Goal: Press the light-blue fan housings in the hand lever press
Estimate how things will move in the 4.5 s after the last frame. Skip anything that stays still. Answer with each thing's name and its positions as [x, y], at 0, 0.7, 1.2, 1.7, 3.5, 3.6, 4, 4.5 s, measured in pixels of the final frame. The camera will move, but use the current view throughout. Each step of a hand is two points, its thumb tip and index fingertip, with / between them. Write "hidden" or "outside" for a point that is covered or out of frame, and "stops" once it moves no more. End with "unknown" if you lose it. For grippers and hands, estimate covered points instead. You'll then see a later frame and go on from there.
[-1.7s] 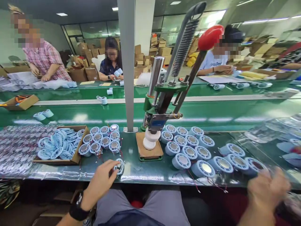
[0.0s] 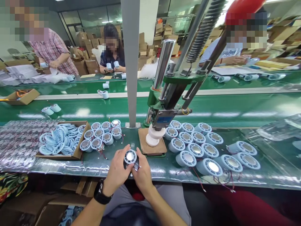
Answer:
press lever with red knob: [244, 9] [235, 8] [249, 2] outside [246, 5] stops
light-blue fan housing: [131, 158] [154, 135] [154, 137] [154, 137] [270, 165] stops
light-blue fan housing: [107, 139] [107, 139] [107, 139] [106, 138] [132, 143] [132, 143] [128, 142] [135, 163]
light-blue plastic ring cover: hidden hidden hidden hidden [122, 162] [122, 163] [121, 159] [135, 161]
left hand: [130, 162]/[130, 147] [158, 142]/[156, 130] [126, 137]/[128, 129] [122, 142]/[123, 132] [114, 168]/[123, 161] [115, 169]/[124, 160] [121, 163]/[122, 152] [133, 166]/[135, 151]
right hand: [134, 164]/[134, 150] outside/[210, 25] unknown

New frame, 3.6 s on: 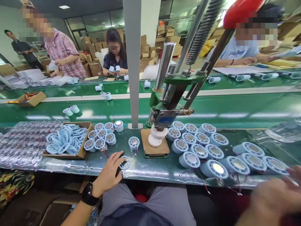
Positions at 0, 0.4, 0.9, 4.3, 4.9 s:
light-blue fan housing: [134, 144] [131, 142] [137, 163] [274, 164] [276, 162]
light-blue fan housing: [111, 139] [111, 139] [111, 139] [111, 139] [135, 135]
light-blue plastic ring cover: [124, 163] [124, 159] [137, 161] hidden hidden
light-blue plastic ring cover: hidden hidden hidden [89, 129] [137, 167]
left hand: [118, 169]/[126, 160] [123, 163]/[124, 152] [136, 166]/[137, 151] [89, 131]/[89, 127] [135, 174]/[138, 159]

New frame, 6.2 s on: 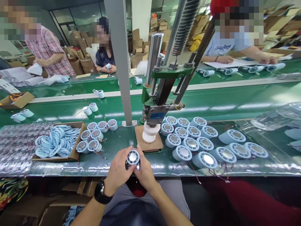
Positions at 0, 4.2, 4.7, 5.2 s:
left hand: [132, 162]/[133, 148] [74, 134]/[76, 133] [76, 131]/[80, 129] [71, 129]/[76, 123]

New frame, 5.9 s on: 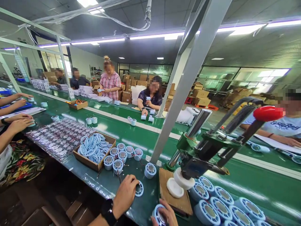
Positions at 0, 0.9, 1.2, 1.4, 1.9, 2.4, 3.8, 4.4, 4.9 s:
press lever with red knob: [269, 114] [269, 114] [269, 114] [269, 114] [269, 114] [269, 114] [268, 114] [271, 117] outside
light-blue fan housing: hidden [156, 211] [154, 210] [156, 210] [157, 214] [155, 210] [165, 181] [180, 182] [178, 186]
light-blue plastic ring cover: [138, 188] [139, 192] [138, 191] [139, 192] [139, 195] [158, 209] hidden hidden hidden
left hand: [134, 186]/[141, 186] [136, 199]/[145, 187] [139, 198]/[143, 185] [138, 197]/[144, 186] [138, 201]/[144, 184] [155, 216]/[164, 197] [171, 194]/[169, 176] [189, 200]/[185, 177] [149, 175]/[159, 171]

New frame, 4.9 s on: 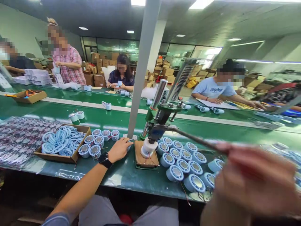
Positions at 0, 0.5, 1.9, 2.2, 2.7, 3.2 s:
press lever with red knob: [245, 164] [202, 76] stops
light-blue fan housing: [128, 145] [126, 148] [126, 148] [126, 147] [130, 172] [132, 171]
light-blue plastic ring cover: hidden hidden [114, 165] [115, 163] [115, 162] [125, 164]
left hand: [125, 150]/[133, 143] [88, 133]/[90, 129] [111, 169]/[116, 166] [114, 168]/[117, 157] [118, 167]/[115, 153] [125, 170]/[125, 154]
right hand: [208, 150]/[212, 146] [153, 147]/[167, 138] [225, 163]/[232, 166] [124, 148]/[124, 139] [128, 177]/[123, 170] [130, 177]/[132, 162]

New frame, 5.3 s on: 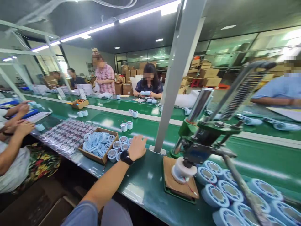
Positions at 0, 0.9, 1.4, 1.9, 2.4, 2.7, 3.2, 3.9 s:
light-blue fan housing: [181, 172] [179, 173] [188, 195] outside outside stops
light-blue fan housing: hidden [157, 174] [158, 174] [158, 174] [158, 174] [151, 172] [156, 191] [152, 189]
light-blue plastic ring cover: hidden hidden hidden [122, 144] [142, 182] [142, 184] [157, 189] [153, 186]
left hand: [143, 148]/[146, 140] [161, 175]/[155, 159] [111, 138]/[110, 137] [122, 143]/[124, 141] [130, 182]/[142, 183] [141, 187]/[144, 175] [154, 195]/[160, 177] [158, 197]/[156, 179]

